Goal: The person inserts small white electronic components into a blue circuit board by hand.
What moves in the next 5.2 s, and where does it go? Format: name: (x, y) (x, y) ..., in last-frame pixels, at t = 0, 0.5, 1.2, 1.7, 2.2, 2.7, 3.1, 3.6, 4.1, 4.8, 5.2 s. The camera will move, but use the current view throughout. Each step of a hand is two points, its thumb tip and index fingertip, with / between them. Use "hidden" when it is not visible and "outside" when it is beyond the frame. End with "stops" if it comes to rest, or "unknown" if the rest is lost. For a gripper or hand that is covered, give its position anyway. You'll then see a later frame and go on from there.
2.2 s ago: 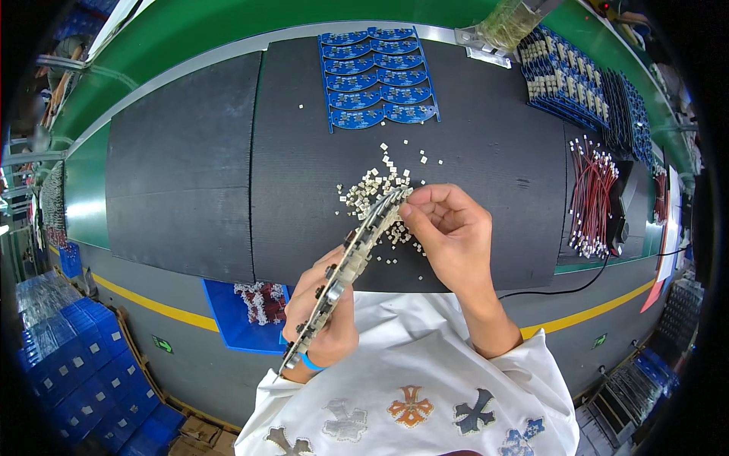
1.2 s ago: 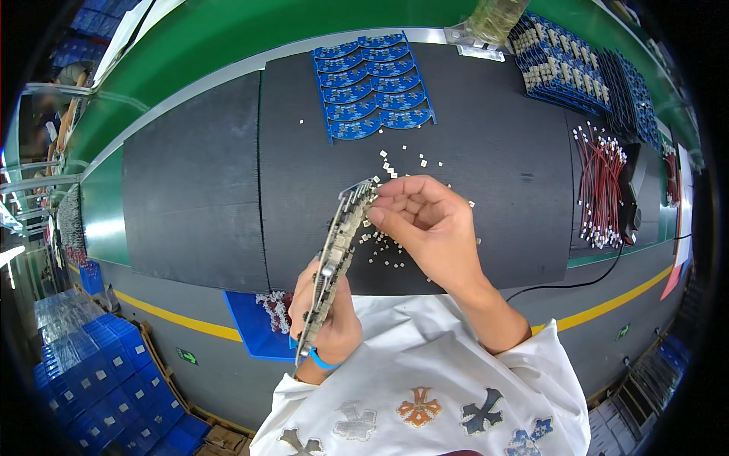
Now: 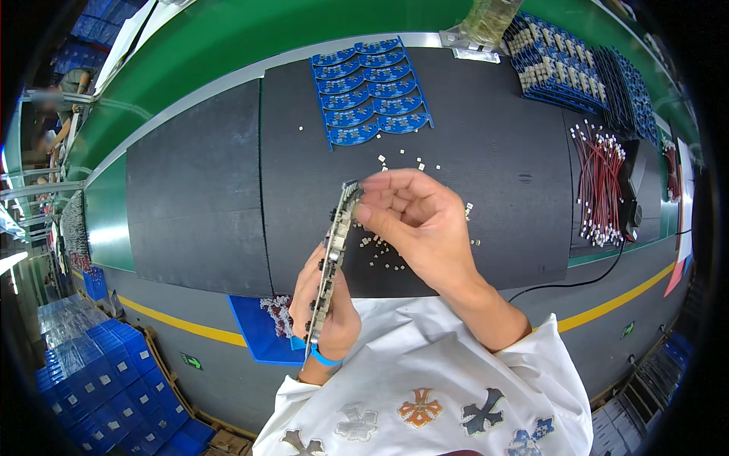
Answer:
blue circuit board panel: (331, 256) (338, 250) (339, 248) (349, 246) (307, 241) (303, 239) (323, 255) (333, 248) (325, 248) (319, 243) (319, 237)
left hand: (331, 274)/(319, 266) (332, 271)/(323, 263) (335, 268)/(328, 251) (339, 262)/(333, 247) (319, 265)/(288, 250) (343, 293)/(287, 244) (353, 297)/(315, 263) (352, 285)/(337, 264) (352, 281)/(336, 257) (340, 269)/(317, 247) (335, 266)/(319, 241)
right hand: (360, 216)/(361, 190) (366, 218)/(361, 191) (363, 217)/(360, 184) (377, 207)/(372, 178) (393, 200)/(388, 183) (387, 258)/(391, 234) (379, 252)/(382, 235) (365, 250)/(366, 232) (357, 246)/(356, 227) (344, 251)/(344, 232) (342, 251)/(342, 229)

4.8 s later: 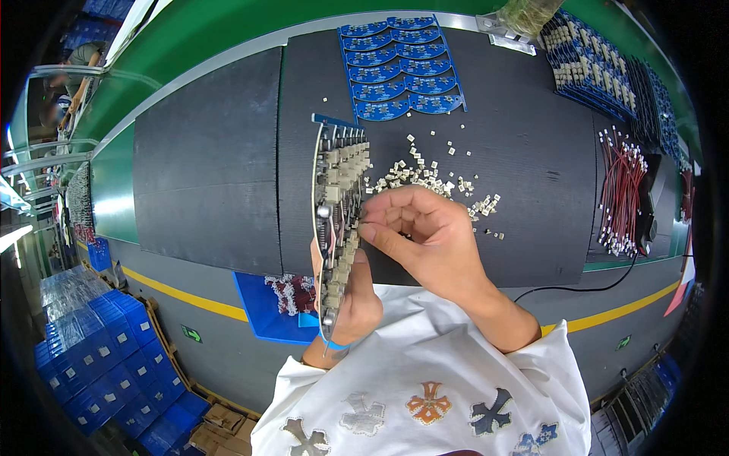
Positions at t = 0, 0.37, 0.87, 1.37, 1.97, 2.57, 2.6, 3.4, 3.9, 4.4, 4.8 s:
blue circuit board panel: (339, 222) (338, 216) (337, 213) (335, 209) (343, 204) (331, 194) (326, 194) (308, 200) (435, 220) (444, 220) (602, 81)
left hand: (359, 252)/(337, 226) (354, 247)/(339, 220) (354, 248)/(338, 219) (352, 250)/(339, 219) (356, 249)/(336, 215) (351, 244)/(330, 211) (350, 243)/(328, 211) (345, 256)/(291, 204) (432, 277)/(417, 231) (390, 262)/(408, 213) (341, 115)/(324, 82)

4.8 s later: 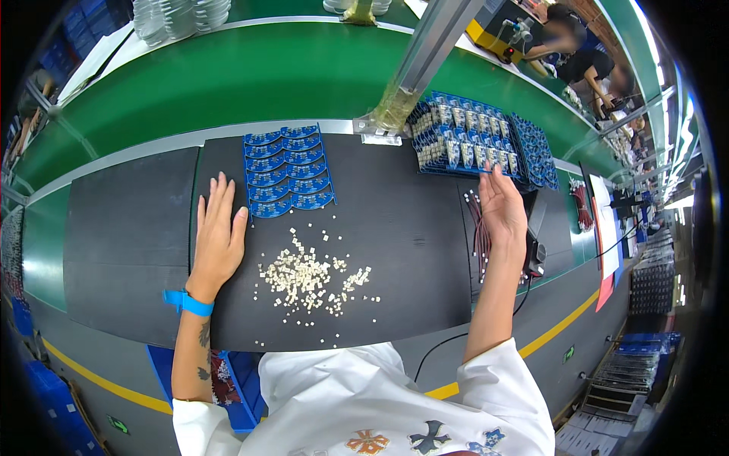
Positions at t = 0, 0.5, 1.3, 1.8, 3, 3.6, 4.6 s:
left hand: (241, 211)/(230, 182) (250, 219)/(245, 193) (280, 266)/(269, 231) (302, 331)/(267, 263) (334, 373)/(335, 364) (309, 372)/(317, 365) (308, 388)/(309, 378)
right hand: (500, 169)/(498, 171) (499, 162)/(494, 170) (329, 225)/(324, 208) (337, 319)/(310, 272) (359, 342)/(359, 336) (360, 339)/(361, 334) (357, 282)/(353, 274)

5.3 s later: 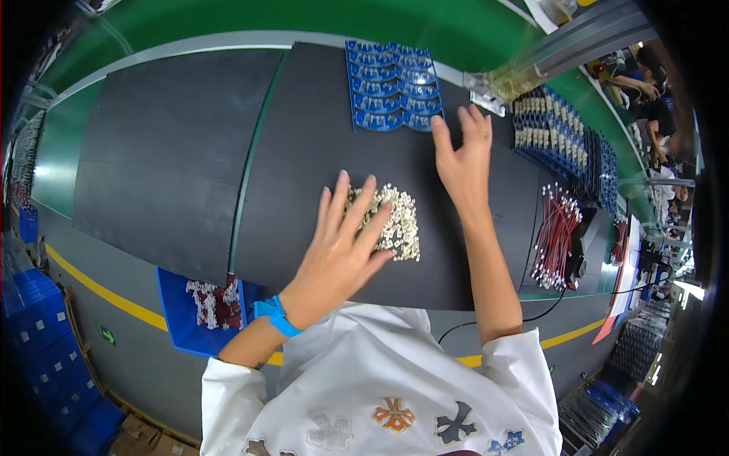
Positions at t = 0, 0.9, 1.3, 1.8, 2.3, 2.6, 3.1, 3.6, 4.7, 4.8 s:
blue circuit board panel: (394, 87) (315, 171) (351, 195) (212, 207) (221, 211) (281, 206) (309, 205) (288, 224) (324, 224) (329, 230)
pile of small white components: (387, 221) (401, 234) (401, 234) (401, 234) (381, 224) (398, 210) stops
left hand: (387, 259)/(389, 211) (331, 234)/(322, 158) (198, 351)/(299, 267) (217, 291)/(233, 194) (224, 329)/(225, 255) (288, 324)/(291, 249) (346, 290)/(324, 205) (335, 264)/(319, 222) (343, 260)/(333, 224) (343, 257)/(338, 219)
right hand: (439, 123)/(462, 110) (414, 241)/(433, 197) (469, 185)/(451, 156) (355, 262)/(380, 168) (385, 284)/(398, 196) (406, 247)/(405, 193) (430, 189)/(418, 171) (375, 247)/(386, 249) (351, 249)/(353, 245) (354, 244)/(355, 245)

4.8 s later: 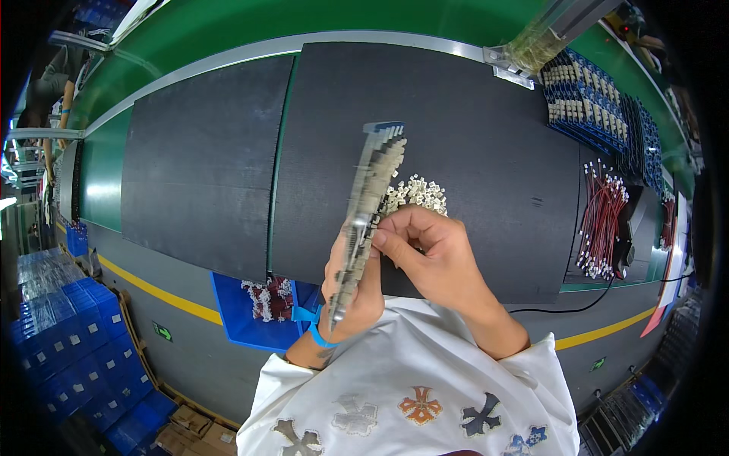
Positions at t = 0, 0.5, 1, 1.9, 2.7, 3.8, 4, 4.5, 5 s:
blue circuit board panel: (364, 222) (362, 205) (354, 198) (401, 211) (358, 223) (307, 213) (315, 221) (318, 249) (357, 252)
left hand: (371, 250)/(361, 213) (367, 250)/(357, 217) (365, 254)/(351, 216) (392, 243)/(378, 199) (386, 254)/(344, 205) (311, 247)/(285, 220) (332, 251)/(294, 226) (333, 251)/(307, 245) (356, 253)/(342, 247)
right hand: (378, 237)/(381, 238) (372, 249)/(372, 240) (376, 262)/(378, 251) (400, 253)/(394, 249) (371, 294)/(371, 283) (420, 201)/(431, 218) (420, 202)/(423, 221) (404, 214)/(406, 225) (391, 200)/(388, 208)

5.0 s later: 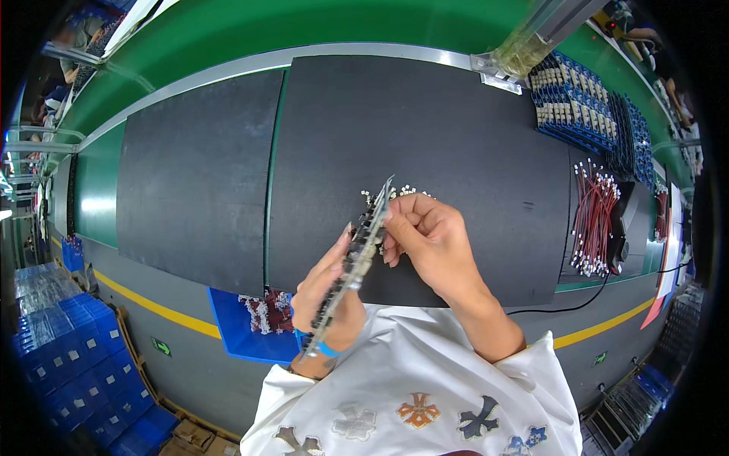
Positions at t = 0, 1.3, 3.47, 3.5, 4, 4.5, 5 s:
blue circuit board panel: (353, 264) (316, 251) (203, 306) (196, 309) (243, 282) (326, 273) (330, 270)
left hand: (352, 266)/(338, 261) (326, 255)/(311, 249) (220, 341)/(208, 309) (205, 348)/(196, 314) (249, 318)/(225, 293) (346, 290)/(299, 281) (340, 286)/(303, 284)
right hand: (384, 213)/(381, 220) (388, 224)/(383, 225) (403, 257)/(398, 237) (394, 256)/(387, 234) (376, 264)/(373, 245) (395, 224)/(402, 208) (395, 217)/(400, 199)

